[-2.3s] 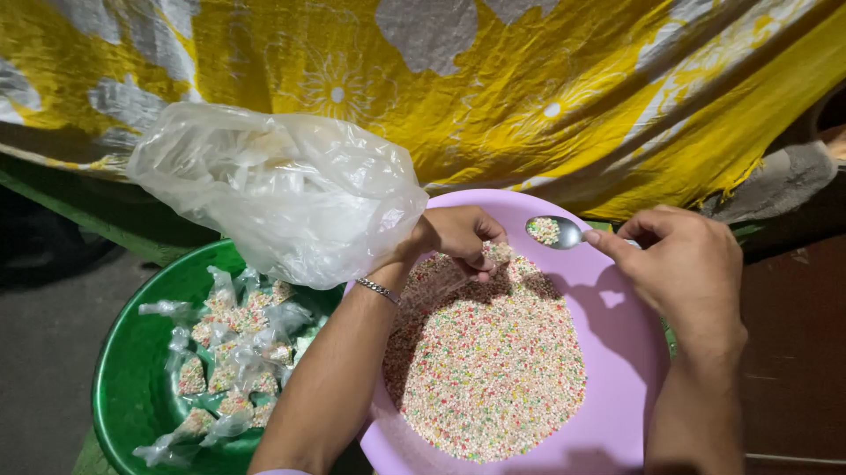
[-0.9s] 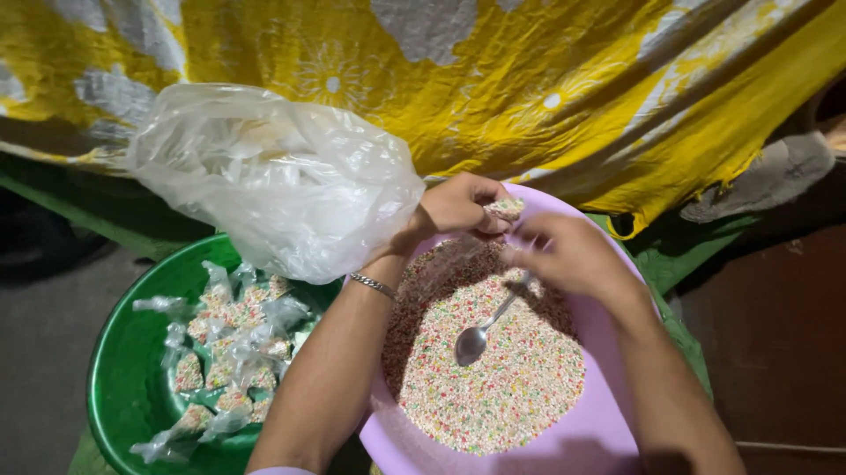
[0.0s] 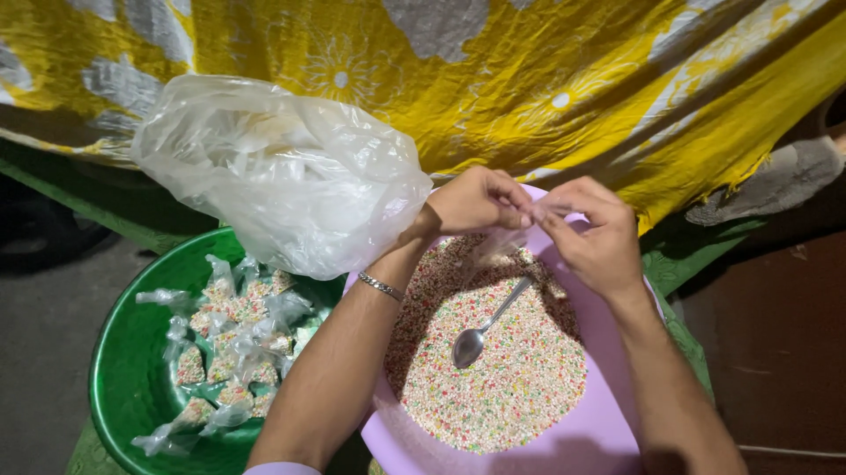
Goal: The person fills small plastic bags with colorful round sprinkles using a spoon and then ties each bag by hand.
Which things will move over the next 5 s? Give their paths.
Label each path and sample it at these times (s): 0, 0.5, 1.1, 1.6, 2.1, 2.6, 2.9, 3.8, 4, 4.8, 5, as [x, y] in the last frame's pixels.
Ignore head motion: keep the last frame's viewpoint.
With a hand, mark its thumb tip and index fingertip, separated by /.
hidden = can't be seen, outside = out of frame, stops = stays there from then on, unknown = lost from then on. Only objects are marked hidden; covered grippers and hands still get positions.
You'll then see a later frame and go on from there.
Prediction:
small clear plastic bag: [522, 222] [531, 223] [550, 201] [574, 172] [569, 167] [546, 171] [530, 221] [515, 239] [523, 257] [523, 244] [528, 246]
left hand: [531, 229]/[536, 216] [531, 236]/[536, 224] [528, 245]/[533, 233] [529, 180]/[528, 172] [512, 168]/[515, 155] [495, 172]/[511, 167] [524, 209]/[536, 214] [516, 238]/[528, 235] [528, 250]/[547, 211] [524, 237]/[523, 234] [520, 237]/[508, 230]
right hand: [533, 209]/[535, 205] [541, 206]/[543, 205] [561, 190]/[565, 185] [650, 166]/[632, 173] [656, 165]/[639, 164] [624, 175]/[701, 140] [539, 231]/[532, 185] [526, 234]/[515, 234] [535, 223]/[527, 220] [535, 227]/[537, 244] [525, 221]/[524, 242]

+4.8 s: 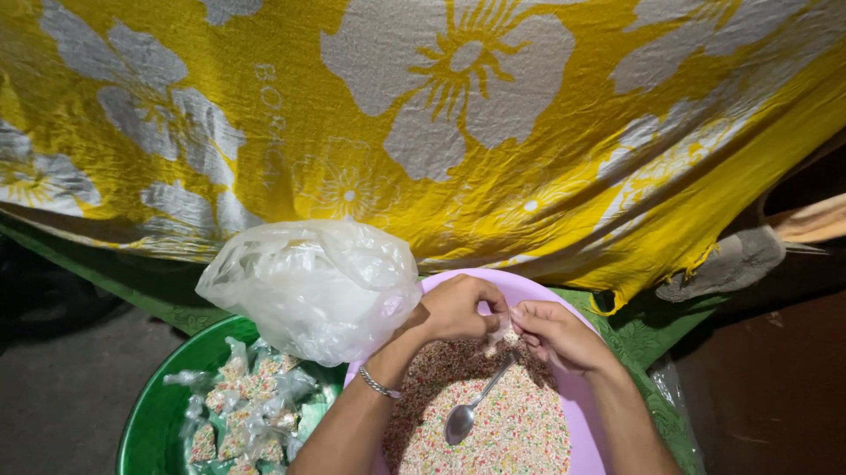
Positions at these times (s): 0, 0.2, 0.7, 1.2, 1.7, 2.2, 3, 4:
small clear plastic bag: [504, 330] [508, 331] [508, 313] [514, 310] [498, 287] [501, 303] [504, 294] [519, 307]
left hand: [503, 325]/[503, 321] [500, 324]/[491, 316] [499, 304]/[496, 308] [513, 289]/[512, 288] [510, 302]/[506, 287] [501, 300]/[503, 305] [504, 292]/[506, 300] [510, 305]/[519, 291]
right hand: [513, 314]/[516, 329] [505, 308]/[505, 326] [510, 295]/[503, 305] [517, 296]/[517, 303] [491, 316]/[484, 311] [491, 320]/[493, 291] [503, 303]/[501, 300] [510, 293]/[504, 288]

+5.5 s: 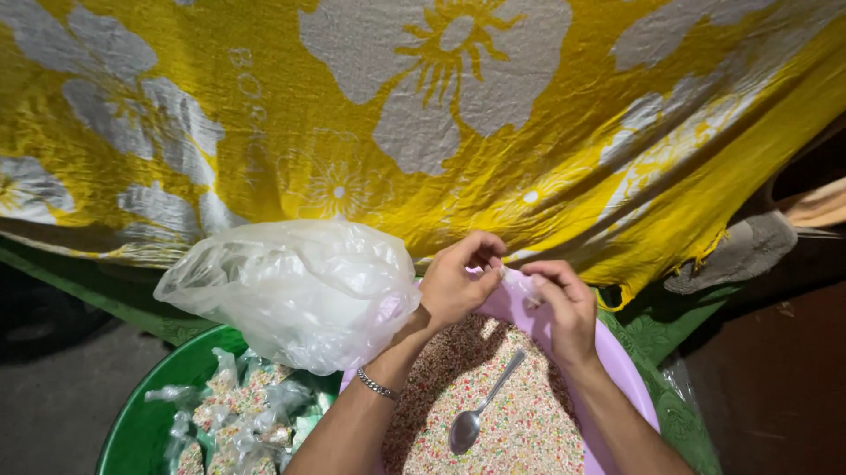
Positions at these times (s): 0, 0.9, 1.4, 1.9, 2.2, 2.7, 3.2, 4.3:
small clear plastic bag: [521, 286] [504, 289] [500, 273] [562, 304] [448, 357] [186, 436] hidden hidden
left hand: [502, 272]/[504, 251] [505, 278]/[504, 258] [491, 259]/[500, 253] [552, 297]/[555, 290] [441, 362]/[441, 350] [156, 435]/[149, 435] [304, 318]/[314, 303] [284, 313]/[277, 313]
right hand: [534, 280]/[523, 269] [511, 287]/[512, 282] [439, 361]/[448, 367] [433, 341]/[434, 345] [429, 355]/[435, 364] [433, 353]/[442, 365] [441, 361]/[439, 361] [432, 354]/[445, 367]

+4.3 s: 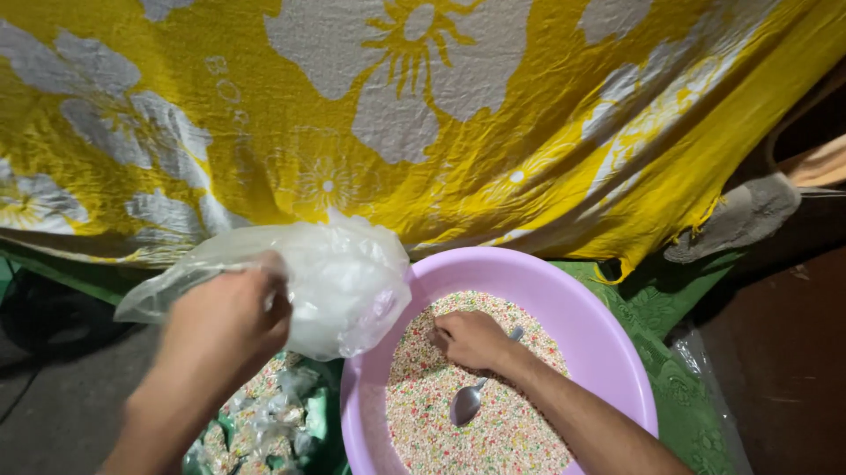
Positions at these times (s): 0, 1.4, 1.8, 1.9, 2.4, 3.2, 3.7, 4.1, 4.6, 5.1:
small clear plastic bag: hidden [507, 280] [492, 291] [478, 287] [473, 277] [478, 260] [531, 240] [484, 249] [476, 271] [484, 248]
left hand: [278, 305]/[272, 306] [496, 228]/[495, 218] [488, 223]/[487, 214] [486, 221]/[485, 210] [485, 221]/[485, 216] [486, 216]/[489, 214] [495, 229]/[502, 241] [502, 240]/[496, 210] [501, 231]/[499, 215] [496, 225]/[496, 215]
right hand: [430, 336]/[444, 347] [507, 248]/[502, 250] [487, 263]/[486, 261] [474, 273]/[475, 272] [480, 269]/[481, 271] [470, 292]/[471, 287] [501, 255]/[502, 248] [478, 276]/[474, 271] [491, 256]/[489, 251] [478, 282]/[482, 284]

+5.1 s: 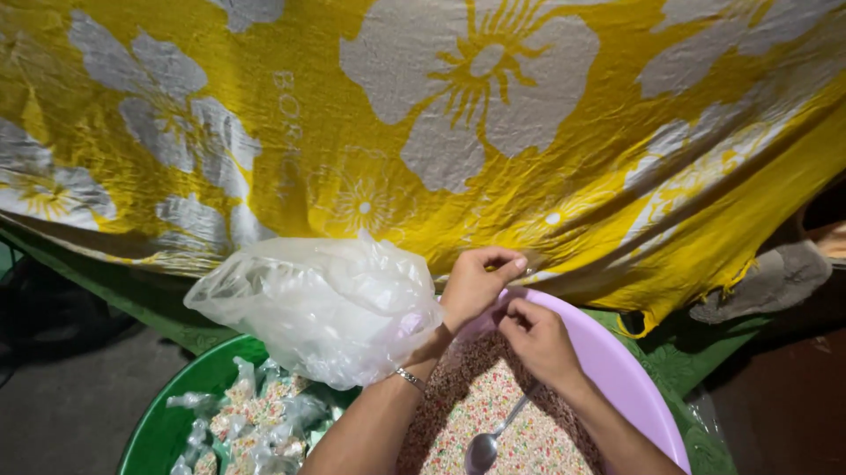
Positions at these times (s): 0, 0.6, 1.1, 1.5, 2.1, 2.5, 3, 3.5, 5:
metal spoon: [502, 427] [502, 439] [499, 437] [468, 416] [463, 388] [466, 397] [504, 369] [560, 334] [563, 337]
small clear plastic bag: [509, 288] [519, 280] [520, 281] [517, 276] [518, 287] [523, 293] [504, 322] [491, 350] [492, 343]
left hand: [524, 265]/[524, 255] [519, 268]/[519, 274] [518, 268]/[519, 275] [518, 262]/[519, 262] [518, 268]/[523, 271] [521, 280]/[524, 284] [508, 314]/[508, 315] [480, 333]/[498, 341] [500, 327]/[499, 338]
right hand: [499, 322]/[504, 325] [524, 432]/[517, 411] [543, 425]/[534, 428] [481, 407]/[491, 401] [472, 385]/[476, 373] [465, 381]/[485, 383] [488, 365]/[527, 362] [557, 330]/[596, 356] [559, 334]/[597, 357]

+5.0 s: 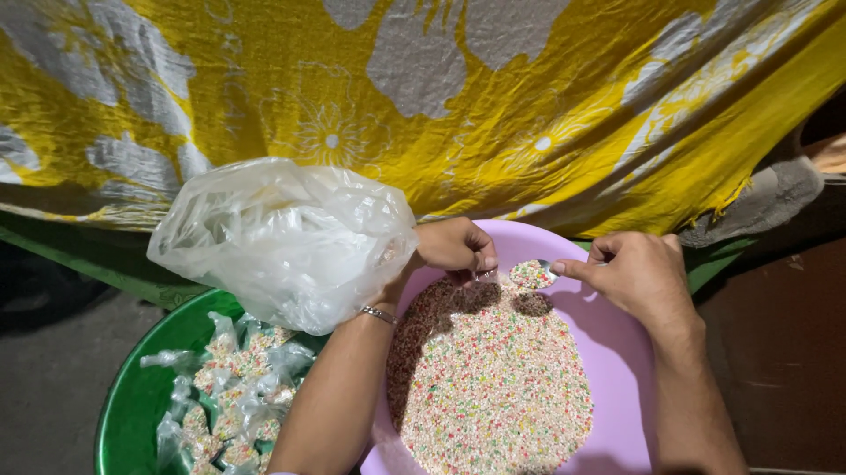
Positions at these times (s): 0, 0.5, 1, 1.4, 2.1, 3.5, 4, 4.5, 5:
metal spoon: [556, 269] [562, 265] [561, 269] [561, 269] [551, 271] [558, 274] [563, 276] [568, 268] [573, 258]
small clear plastic bag: [482, 280] [488, 280] [488, 277] [489, 275] [487, 286] [496, 286] [512, 289] [516, 275] [519, 267]
left hand: [490, 263]/[490, 275] [489, 265]/[485, 271] [472, 268]/[484, 271] [486, 269]/[488, 272] [489, 280]/[497, 283] [490, 289]/[506, 291] [505, 298]/[503, 301] [508, 280]/[507, 290] [513, 277]/[516, 284]
right hand: [552, 267]/[591, 287] [560, 262]/[599, 284] [558, 263]/[604, 282] [556, 264]/[604, 284] [549, 268]/[592, 284] [554, 272]/[600, 273] [558, 277]/[602, 269] [564, 263]/[609, 273] [573, 256]/[615, 262]

